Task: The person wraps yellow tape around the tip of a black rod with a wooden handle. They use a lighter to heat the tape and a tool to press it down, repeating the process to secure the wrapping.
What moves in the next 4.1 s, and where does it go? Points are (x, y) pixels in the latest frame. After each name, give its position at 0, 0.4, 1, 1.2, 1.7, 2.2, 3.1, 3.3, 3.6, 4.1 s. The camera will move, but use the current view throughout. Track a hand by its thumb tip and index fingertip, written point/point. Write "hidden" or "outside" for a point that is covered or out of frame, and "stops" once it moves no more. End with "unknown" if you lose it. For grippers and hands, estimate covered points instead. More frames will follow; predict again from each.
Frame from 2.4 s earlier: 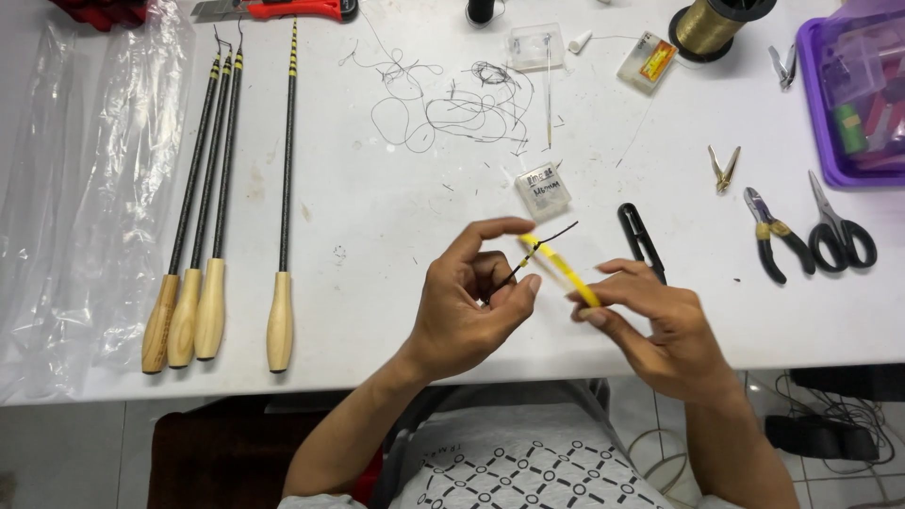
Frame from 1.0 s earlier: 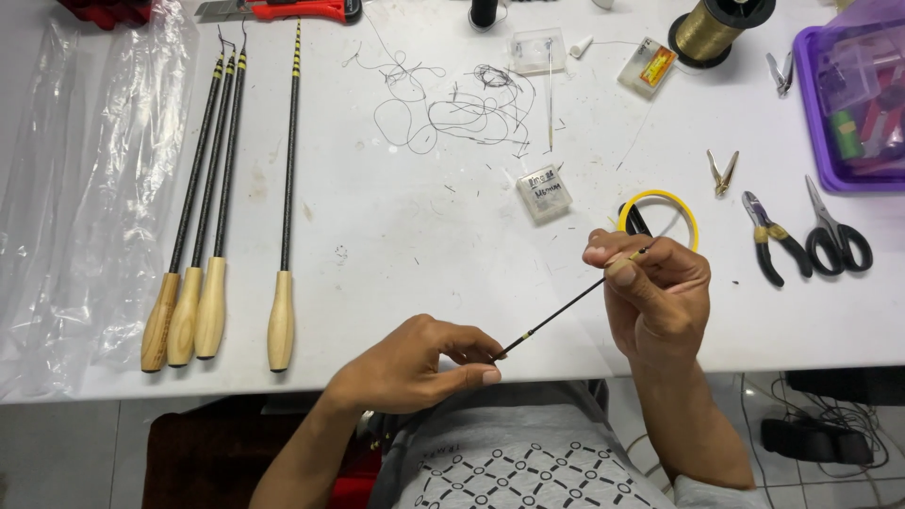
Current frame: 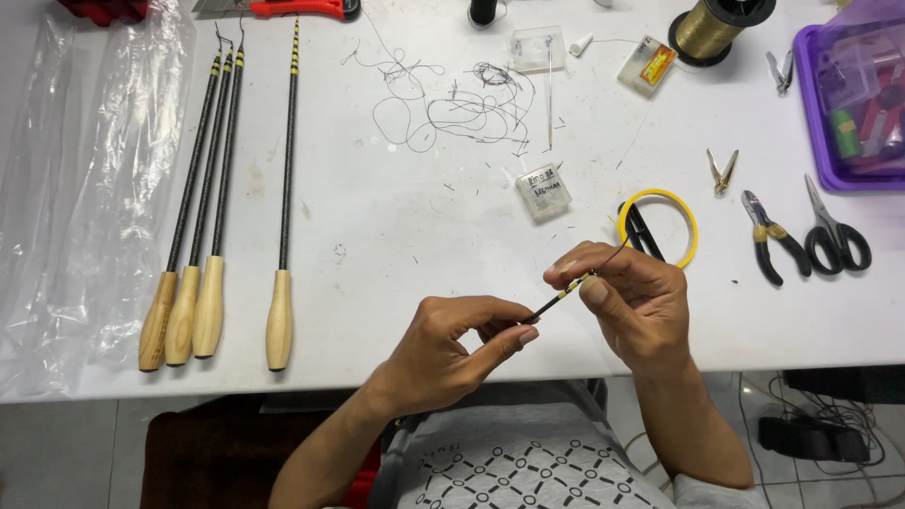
black rod with yellow-striped tip and wooden handle: (543, 310) (543, 311) (546, 312) (549, 315) (554, 321) (555, 323) (561, 324) (553, 317) (541, 312) (515, 320)
left hand: (529, 330)/(542, 317) (528, 330)/(544, 321) (537, 332)/(542, 325) (538, 337)/(541, 330) (547, 340)/(550, 328) (549, 341)/(550, 330) (554, 341)/(555, 330) (548, 333)/(548, 326) (552, 321)/(548, 310) (437, 371)/(435, 336)
right hand: (585, 285)/(567, 277) (581, 284)/(570, 282) (591, 287)/(582, 283) (598, 288)/(586, 285) (595, 299)/(593, 292) (600, 297)/(589, 290) (605, 302)/(595, 295) (626, 295)/(592, 271) (569, 304)/(565, 290) (633, 227)/(641, 232)

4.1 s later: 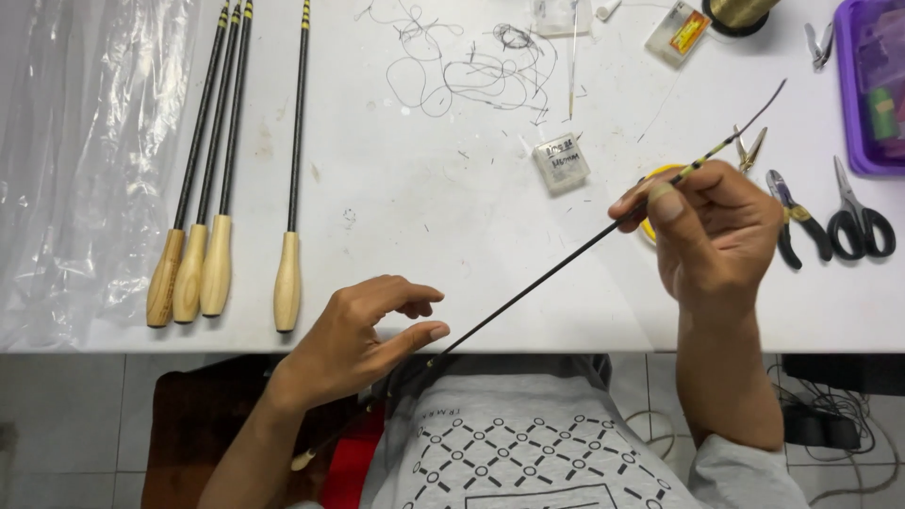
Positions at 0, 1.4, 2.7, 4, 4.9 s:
black rod with yellow-striped tip and wooden handle: (526, 291) (584, 230) (589, 264) (605, 273) (543, 297)
yellow tape roll: (665, 202) (663, 261) (647, 242) (639, 245) (629, 221)
left hand: (445, 339)/(443, 304) (576, 242)/(581, 214) (578, 279)/(606, 240) (589, 274)/(613, 282) (452, 364)/(445, 329)
right hand: (655, 198)/(663, 204) (709, 293)/(709, 290) (642, 263)/(641, 275) (631, 259)/(622, 276) (671, 210)/(657, 211)

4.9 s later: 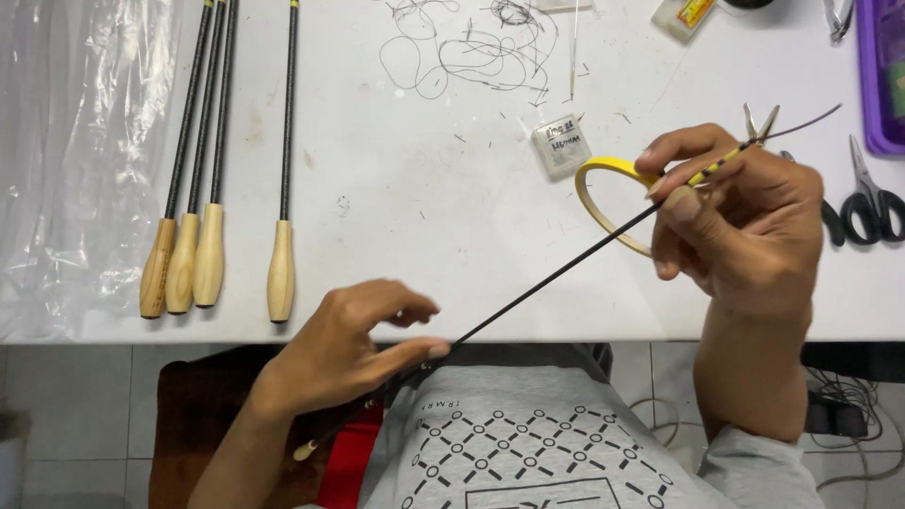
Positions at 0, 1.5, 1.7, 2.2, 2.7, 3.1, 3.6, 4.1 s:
black rod with yellow-striped tip and wooden handle: (537, 287) (533, 322) (533, 322) (533, 321) (542, 293) (588, 230) (592, 231) (536, 239)
yellow tape roll: (628, 206) (538, 292) (538, 285) (536, 286) (577, 236) (618, 226) (607, 232) (582, 239)
left hand: (445, 356)/(439, 320) (529, 342)/(526, 325) (529, 342)/(527, 325) (528, 338)/(528, 324) (553, 353)/(532, 297) (583, 246)/(574, 270) (586, 247)/(569, 283) (562, 239)/(555, 237)
right hand: (672, 195)/(657, 196) (584, 301)/(565, 286) (585, 304)/(564, 287) (575, 302)/(561, 295) (622, 252)/(608, 240) (621, 252)/(624, 223) (613, 255)/(631, 237) (642, 215)/(680, 173)

